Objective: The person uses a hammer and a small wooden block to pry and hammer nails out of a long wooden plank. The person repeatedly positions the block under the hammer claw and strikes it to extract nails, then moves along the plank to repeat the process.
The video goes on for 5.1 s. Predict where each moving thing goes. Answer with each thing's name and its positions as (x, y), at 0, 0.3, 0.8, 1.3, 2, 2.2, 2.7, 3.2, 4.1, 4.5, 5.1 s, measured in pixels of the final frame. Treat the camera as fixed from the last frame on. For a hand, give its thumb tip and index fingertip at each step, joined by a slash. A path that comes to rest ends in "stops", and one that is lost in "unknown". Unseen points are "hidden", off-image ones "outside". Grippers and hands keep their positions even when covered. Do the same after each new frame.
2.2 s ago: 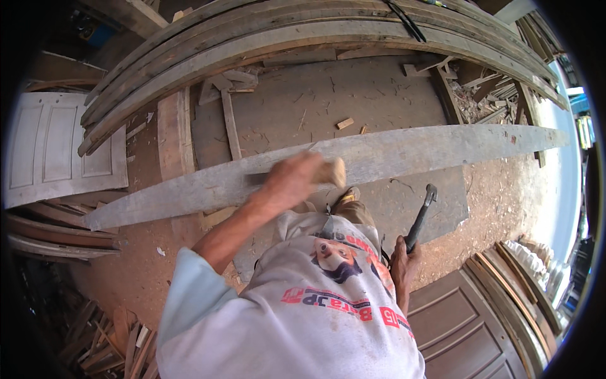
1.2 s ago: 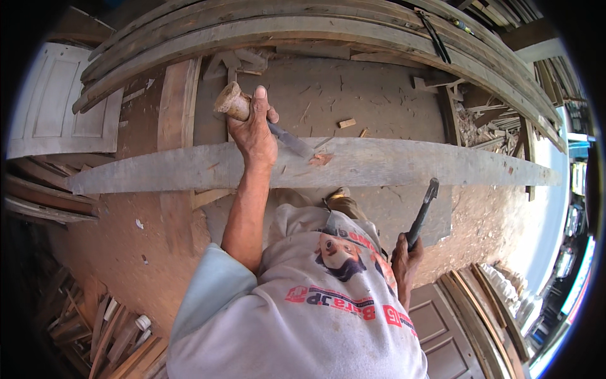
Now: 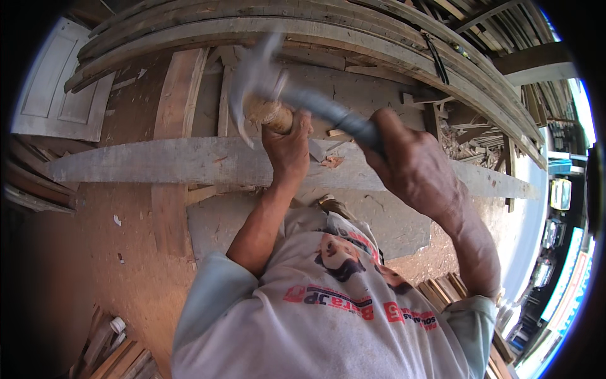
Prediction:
claw hammer with black handle: (346, 120) (353, 104) (401, 88) (348, 133) (315, 56) (320, 133) (319, 136) (397, 154) (395, 184) stops
chisel with wooden handle: (295, 135) (299, 151) (293, 137) (300, 148) (291, 143) (291, 140) (284, 145) (275, 147) (289, 167) (315, 153) (296, 146)
left hand: (307, 108)/(294, 112) (298, 123)/(291, 128) (304, 113)/(292, 117) (313, 119)/(302, 125) (298, 118)/(287, 125) (297, 120)/(287, 128) (284, 127)/(275, 127) (245, 126)/(248, 127) (324, 171)/(320, 148) (341, 156)/(341, 135) (323, 149)/(319, 133)
right hand: (365, 146)/(378, 133) (378, 138)/(390, 120) (407, 127)/(426, 106) (376, 143)/(388, 135) (353, 90)/(366, 85) (354, 125)/(360, 121) (350, 135)/(354, 129) (398, 175)/(409, 171) (385, 200)/(389, 204) stops

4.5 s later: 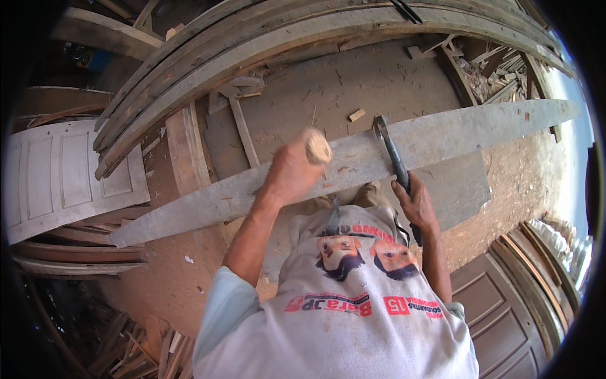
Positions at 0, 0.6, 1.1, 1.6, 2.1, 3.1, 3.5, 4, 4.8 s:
claw hammer with black handle: (398, 165) (397, 166) (397, 165) (397, 167) (396, 175) (379, 55) (362, 17) stops
chisel with wooden handle: (289, 169) (278, 165) (289, 209) (293, 213) (296, 192) (293, 34) (280, 18) stops
black metal pincers: (405, 9) (405, 9) (405, 9) (405, 9) (405, 9) (405, 9) (405, 9) (408, 1) (368, 144)
left hand: (321, 159)/(313, 138) (309, 155)/(299, 141) (318, 208)/(317, 183) (318, 220)/(323, 190) (309, 205)/(313, 174) (293, 72)/(314, 60) (299, 49)/(301, 24) (298, 43)/(278, 21) (335, 196)/(320, 179)
right hand: (394, 183)/(402, 184) (393, 183)/(402, 183) (392, 183)/(402, 185) (392, 183)/(400, 183) (387, 185)/(394, 185) (382, 76)/(388, 78) (380, 26)/(383, 16) (419, 16)/(417, 12) (402, 141)/(394, 128)

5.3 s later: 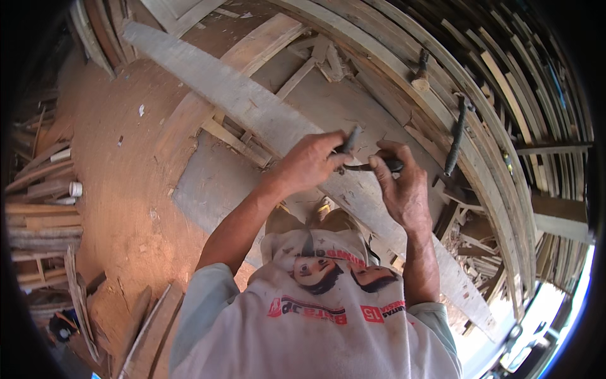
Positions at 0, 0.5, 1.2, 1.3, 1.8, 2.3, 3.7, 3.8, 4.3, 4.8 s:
black metal pincers: (357, 159) (346, 157) (336, 157) (330, 157) (339, 151) (322, 130) (359, 173) (359, 178) (351, 187) (351, 187)
left hand: (350, 158)/(347, 148) (337, 151)/(333, 143) (334, 158)/(334, 140) (333, 162)/(326, 129) (356, 152)/(323, 123) (335, 119)/(319, 99) (251, 141)/(248, 121) (254, 128)/(248, 103) stops
right hand: (372, 162)/(383, 146) (363, 157)/(370, 141) (340, 127)/(328, 132) (333, 129)/(326, 135) (315, 121)/(320, 139) (287, 65)/(295, 83) (431, 187)/(415, 170) (430, 199)/(415, 184) (423, 175)/(437, 177) (457, 152)/(465, 154)

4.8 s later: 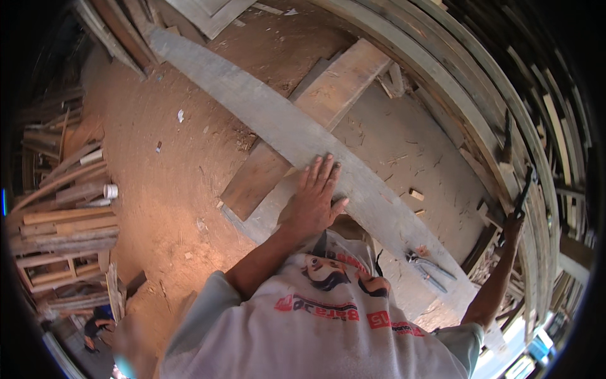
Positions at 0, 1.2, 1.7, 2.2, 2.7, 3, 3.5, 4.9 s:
claw hammer with black handle: (521, 202) (303, 132) (242, 102) (278, 140) (247, 107) (309, 143) (310, 149) (310, 149)
chisel with wooden handle: (507, 144) (507, 144) (507, 144) (507, 144) (507, 144) (507, 144) (507, 144) (322, 150)
left hand: (345, 201)/(336, 165) (224, 176)/(229, 173) (220, 189)/(222, 184) (215, 197)/(218, 191) (186, 161)/(190, 157) (191, 156)/(195, 153) (229, 174)/(234, 169) (287, 176)/(297, 148)
right hand: (515, 210)/(520, 211) (314, 159)/(319, 133) (245, 118)/(256, 103) (283, 170)/(298, 150) (254, 129)/(266, 112) (325, 172)/(331, 155) (423, 267)/(438, 264) (335, 179)/(351, 156)

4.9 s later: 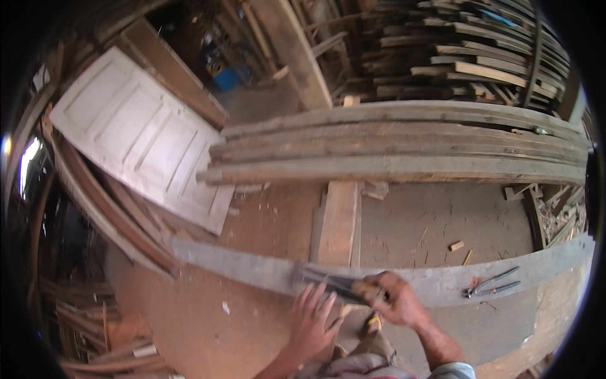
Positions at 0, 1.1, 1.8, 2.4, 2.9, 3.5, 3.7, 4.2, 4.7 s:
claw hammer with black handle: (341, 289) (348, 283) (331, 315) (310, 329) (311, 329) (314, 328) (314, 326) (308, 315) (310, 311)
chisel with wooden handle: (348, 286) (259, 329) (262, 302) (216, 246) (255, 254) (263, 252) (260, 251) (243, 262) (238, 261)
left hand: (338, 316)/(332, 296) (274, 335)/(273, 321) (267, 309)/(278, 288) (225, 240)/(232, 233) (265, 270)/(270, 252) (266, 269)/(273, 249) (263, 268)/(273, 247) (246, 276)/(254, 258) (243, 281)/(249, 258)
right hand: (370, 297)/(369, 276) (368, 298)/(377, 284) (336, 335)/(347, 333) (300, 337)/(315, 338) (299, 337)/(313, 338) (300, 339)/(314, 340) (299, 338)/(312, 342) (301, 322)/(311, 329) (306, 314)/(320, 318)

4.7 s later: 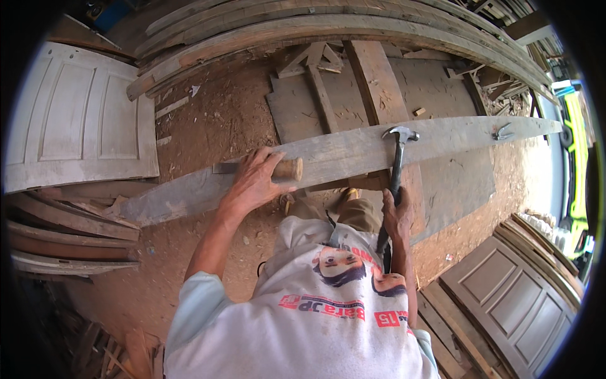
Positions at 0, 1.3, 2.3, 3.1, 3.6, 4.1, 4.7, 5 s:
claw hammer with black handle: (395, 182) (426, 147) stops
chisel with wooden handle: (258, 169) (242, 176) (281, 159) (262, 171) stops
black metal pincers: (503, 133) (503, 133) (513, 147) (329, 128) (309, 141) (305, 146) (301, 139) (297, 135)
left hand: (293, 188)/(282, 152) (285, 165)/(287, 157) (352, 152)/(352, 140) (331, 100)/(328, 104) (317, 115)/(313, 121) (321, 121)/(320, 115) (337, 145)/(319, 83) (335, 123)/(324, 83)
right hand: (386, 189)/(394, 189) (456, 139)/(462, 134) (504, 150)/(496, 147) (337, 137)/(342, 136) (320, 148)/(328, 147) (313, 136)/(326, 114) (307, 138)/(310, 121) (309, 135)/(314, 112)

